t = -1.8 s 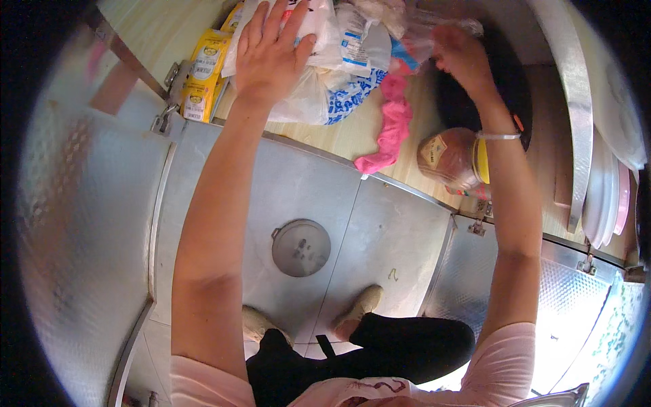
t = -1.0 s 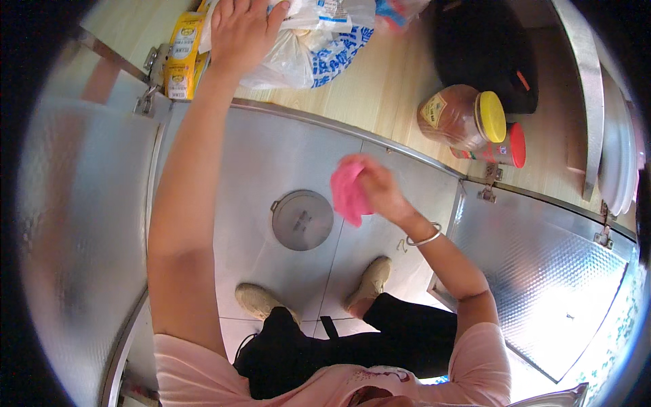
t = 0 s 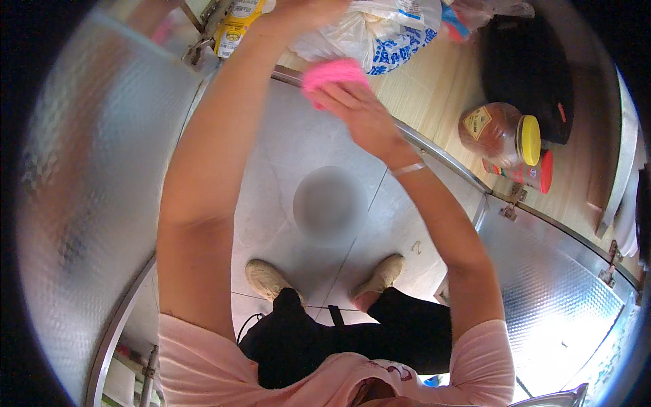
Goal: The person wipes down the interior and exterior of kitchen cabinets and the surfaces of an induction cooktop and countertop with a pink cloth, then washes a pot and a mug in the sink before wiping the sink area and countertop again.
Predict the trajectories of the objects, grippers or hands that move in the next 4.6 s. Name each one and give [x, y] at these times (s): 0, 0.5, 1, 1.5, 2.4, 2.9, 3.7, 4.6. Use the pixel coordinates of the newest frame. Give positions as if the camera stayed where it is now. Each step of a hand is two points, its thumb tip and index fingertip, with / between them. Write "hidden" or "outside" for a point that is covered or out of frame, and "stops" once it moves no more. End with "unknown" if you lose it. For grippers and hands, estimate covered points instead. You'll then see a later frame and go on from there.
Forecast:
pink cloth: [333, 77] [397, 133] [459, 223] [341, 253] [225, 48] hidden hidden hidden
left hand: outside [304, 121]/[314, 106] [334, 202]/[338, 188] [327, 204]/[327, 208] [197, 94]/[200, 69] unknown
right hand: [353, 113]/[318, 93] [409, 150]/[396, 132] [454, 206]/[449, 196] [412, 239]/[405, 229] [399, 229]/[393, 222] [385, 224]/[376, 208] [374, 353]/[338, 337] [421, 305]/[390, 294]

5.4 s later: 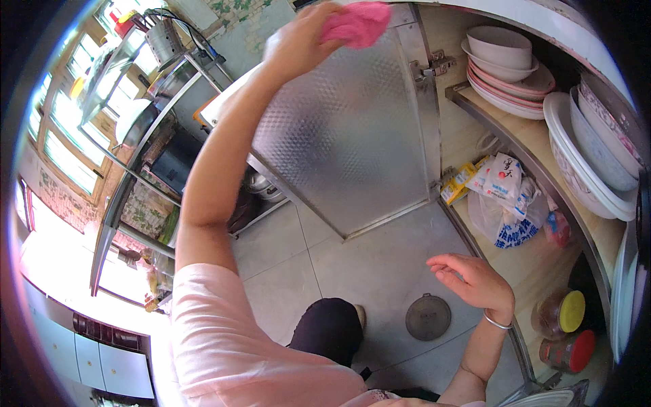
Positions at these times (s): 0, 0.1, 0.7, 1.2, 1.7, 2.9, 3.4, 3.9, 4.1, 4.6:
pink cloth: [357, 24] [307, 45] [323, 34] outside [585, 127] [484, 206] [418, 172] [420, 175] [414, 170] [425, 174]
round metal lid: [428, 317] [428, 317] [428, 317] [428, 317] [428, 317] [428, 317] [428, 317] [428, 317] [387, 328] [479, 277]
left hand: [343, 36]/[338, 12] [294, 62]/[292, 40] [322, 45]/[315, 31] outside [569, 97]/[574, 85] [454, 154]/[472, 140] [377, 128]/[395, 110] [367, 141]/[394, 123] [367, 137]/[392, 121] [383, 139]/[404, 122]
right hand: [441, 276]/[436, 263] [443, 277]/[437, 265] [450, 270]/[444, 259] [447, 276]/[442, 264] [441, 283]/[438, 268] [459, 327]/[467, 316] [427, 320]/[442, 306] [409, 326]/[420, 321] [398, 327]/[407, 323] [502, 291]/[502, 288]

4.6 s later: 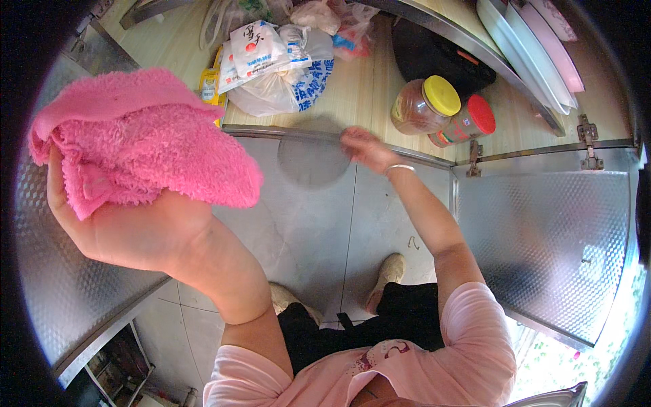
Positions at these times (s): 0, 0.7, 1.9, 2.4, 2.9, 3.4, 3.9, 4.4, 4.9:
pink cloth: [142, 140] [183, 116] [410, 86] [583, 308] outside outside [582, 343] [595, 259] [579, 167]
round metal lid: [314, 153] [366, 83] [366, 83] hidden hidden hidden hidden hidden hidden
green cabinet door with metal back: [547, 249] [547, 249] [558, 217] [594, 212] [613, 210] [610, 257] stops
green cabinet door with metal back: hidden hidden hidden hidden [612, 194] [612, 194] [614, 192] [610, 220] [597, 228]
green cabinet door with metal back: hidden hidden hidden hidden [531, 159] [531, 159] [531, 159] [531, 159] [549, 156]
left hand: [55, 184]/[53, 123] [103, 118]/[118, 75] [426, 100]/[420, 82] [595, 296]/[573, 299] outside outside [584, 344]/[576, 345] [596, 263]/[593, 254] [578, 176]/[578, 171]
right hand: [347, 139]/[341, 136] [352, 166]/[342, 170] [621, 267]/[613, 279] [595, 288]/[599, 287] [587, 287]/[594, 273] [591, 262]/[583, 269] [610, 182]/[609, 179] [607, 242]/[605, 246] [599, 261]/[597, 269]

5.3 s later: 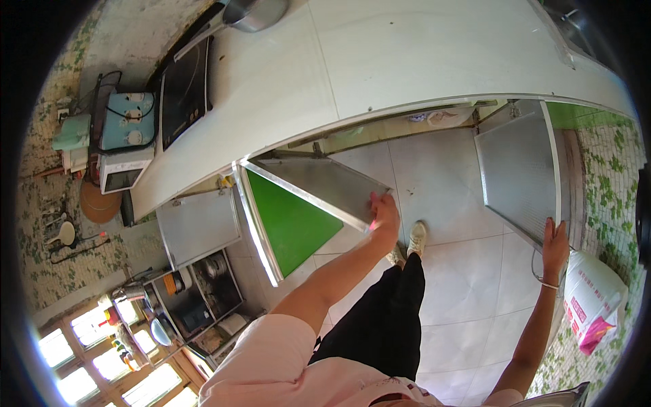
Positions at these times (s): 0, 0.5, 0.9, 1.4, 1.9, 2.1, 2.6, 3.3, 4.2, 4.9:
pink cloth: [378, 209] [354, 236] [340, 250] [339, 277] [300, 276] [267, 214] [222, 161] [184, 125] [216, 167] [185, 126]
green cabinet door with metal back: [521, 168] [517, 174] [518, 174] [510, 176] stops
green cabinet door with metal back: [320, 185] [312, 210] [305, 215] [279, 214] stops
steel saucepan with long handle: [254, 10] [254, 10] [254, 10] [254, 10] [254, 10] [254, 10] [254, 10] [254, 10] outside outside
left hand: [379, 215]/[381, 206] [363, 248]/[363, 238] [345, 263]/[345, 256] [345, 275]/[345, 267] [276, 230]/[302, 222] [235, 215]/[260, 202] [238, 154]/[223, 153] [188, 130]/[182, 122] [239, 160]/[228, 156] [193, 124]/[184, 124]
right hand: [551, 221]/[557, 232] [553, 220]/[559, 230] [555, 219]/[561, 230] [543, 240]/[554, 227] [511, 248]/[510, 249] [510, 175]/[509, 178] [416, 121]/[420, 122] [397, 133]/[404, 142] [254, 13]/[248, 22] [472, 27]/[471, 37]

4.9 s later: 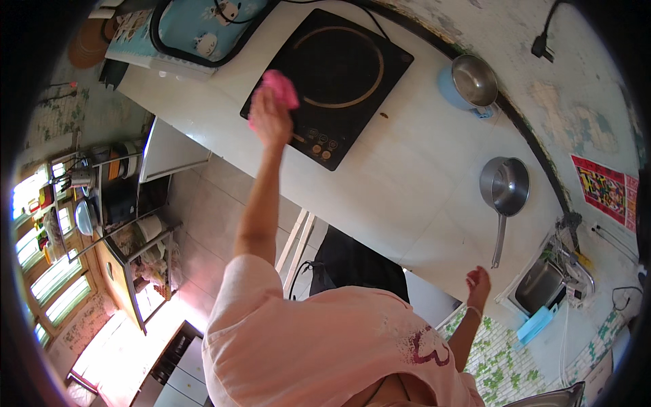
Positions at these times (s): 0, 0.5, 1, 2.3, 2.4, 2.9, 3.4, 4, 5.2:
pink cloth: [278, 94] [251, 109] [227, 103] [332, 106] [288, 87] [361, 98] [391, 102] [293, 61] [333, 14]
black induction cooktop: [329, 86] [329, 86] [329, 86] [329, 86] [329, 86] [329, 86] [329, 86] [332, 88] [292, 110]
left hand: [288, 103]/[278, 89] [235, 123]/[234, 116] [244, 126]/[238, 111] [310, 88]/[318, 82] [282, 78]/[288, 69] [342, 67]/[347, 65] [389, 72]/[394, 68] [267, 65]/[265, 70] [341, 7]/outside
right hand: [483, 269]/[478, 267] [436, 252]/[431, 252] [421, 253]/[417, 254] [446, 278]/[441, 277] [442, 272]/[437, 270] [433, 262]/[428, 260] [412, 238]/[406, 238] [350, 138]/[352, 142] [422, 191]/[429, 183]

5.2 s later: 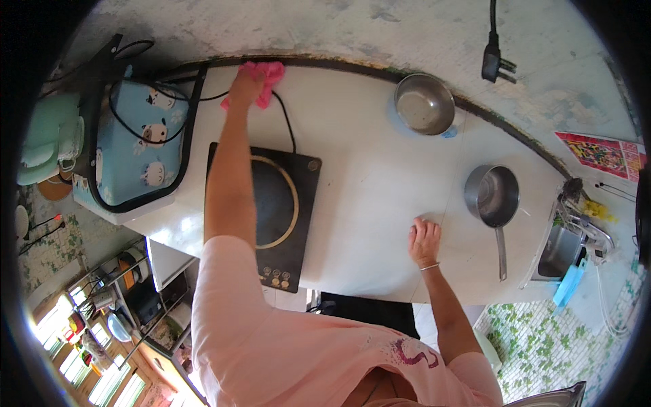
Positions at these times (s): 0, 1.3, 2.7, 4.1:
pink cloth: [260, 81] [311, 85] [377, 217] [439, 245]
blue mug with steel interior: [422, 105] [423, 109] [533, 257] [538, 264]
left hand: [264, 72]/[248, 65] [322, 91]/[308, 72] [366, 233]/[365, 224] [424, 253]/[428, 238]
right hand: [413, 229]/[417, 219] [426, 133]/[432, 141] [530, 271]/[522, 267] [495, 300]/[490, 299]

